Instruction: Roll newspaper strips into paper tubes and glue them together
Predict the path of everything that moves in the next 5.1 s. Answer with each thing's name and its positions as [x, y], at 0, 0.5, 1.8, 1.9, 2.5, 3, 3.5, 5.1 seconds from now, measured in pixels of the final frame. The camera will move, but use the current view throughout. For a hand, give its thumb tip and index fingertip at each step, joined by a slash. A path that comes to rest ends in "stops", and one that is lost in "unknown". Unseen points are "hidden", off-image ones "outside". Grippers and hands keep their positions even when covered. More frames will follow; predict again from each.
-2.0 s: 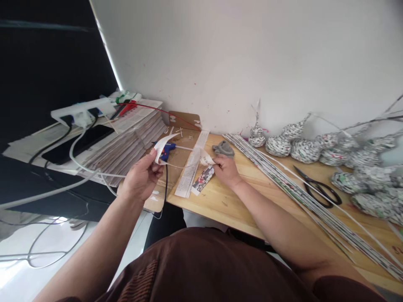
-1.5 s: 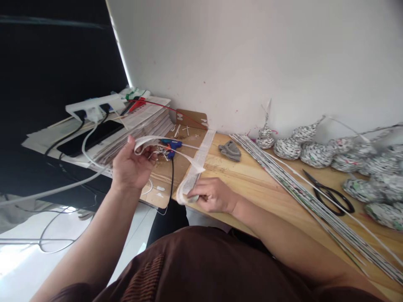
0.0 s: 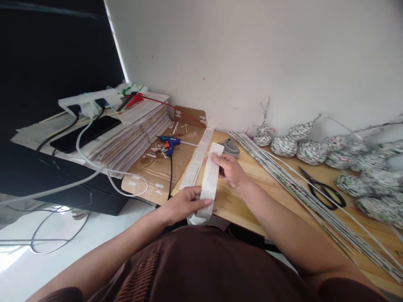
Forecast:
newspaper strip for rolling into a tube: [208, 188] [216, 185] [215, 182] [213, 182] [212, 183] [210, 175] [207, 178] [206, 178]
crumpled gray cloth: [231, 148] [231, 148] [231, 148] [231, 148] [231, 148] [227, 147] [223, 161] [219, 134]
left hand: [212, 201]/[214, 202] [205, 154]/[204, 167] [227, 160]/[225, 157] [225, 161]/[224, 157] [213, 136]/[217, 139] [215, 137]/[213, 140] [217, 142]/[217, 145] [218, 145]/[221, 147]
right hand: [213, 154]/[207, 161] [221, 153]/[222, 161] [230, 149]/[230, 157] [229, 150]/[229, 157] [227, 149]/[226, 157] [222, 152]/[224, 147] [225, 150]/[228, 158] [228, 143]/[224, 146]

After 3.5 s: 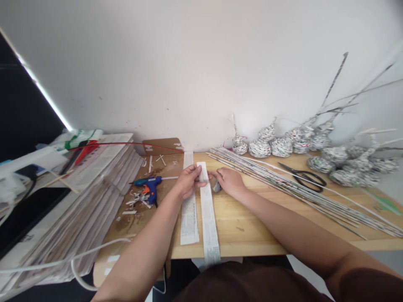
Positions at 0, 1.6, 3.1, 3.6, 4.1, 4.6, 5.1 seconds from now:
crumpled gray cloth: [217, 185] [209, 168] stops
left hand: [204, 168]/[204, 170] [205, 170]/[209, 170] [212, 174]/[214, 174] stops
right hand: [213, 172]/[218, 178] [220, 171]/[215, 173] [210, 167]/[207, 170] [209, 167]/[207, 170] [213, 159]/[210, 166] [210, 170]/[208, 172] [210, 169]/[209, 172]

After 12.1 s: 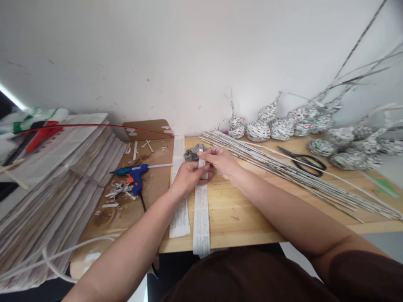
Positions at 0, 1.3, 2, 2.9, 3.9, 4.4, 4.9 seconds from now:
left hand: [213, 165]/[212, 170] [214, 168]/[215, 172] [213, 168]/[219, 171] [212, 168]/[215, 170] [215, 171]/[214, 175] [215, 170]/[217, 173] [216, 170]/[218, 175]
right hand: [198, 152]/[205, 158] [196, 158]/[205, 161] [200, 158]/[200, 161] [199, 161]/[197, 164] [199, 158]/[204, 162] [199, 161]/[203, 164] [199, 157]/[205, 161]

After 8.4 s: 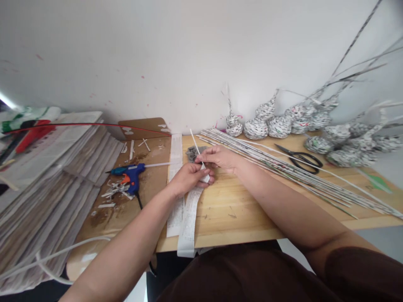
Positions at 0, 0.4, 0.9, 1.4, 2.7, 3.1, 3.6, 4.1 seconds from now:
right hand: [196, 158]/[197, 162] [195, 157]/[201, 161] [196, 155]/[205, 159] [196, 156]/[200, 162] [198, 154]/[204, 158] [198, 155]/[204, 158] [196, 158]/[201, 162] [198, 154]/[197, 159]

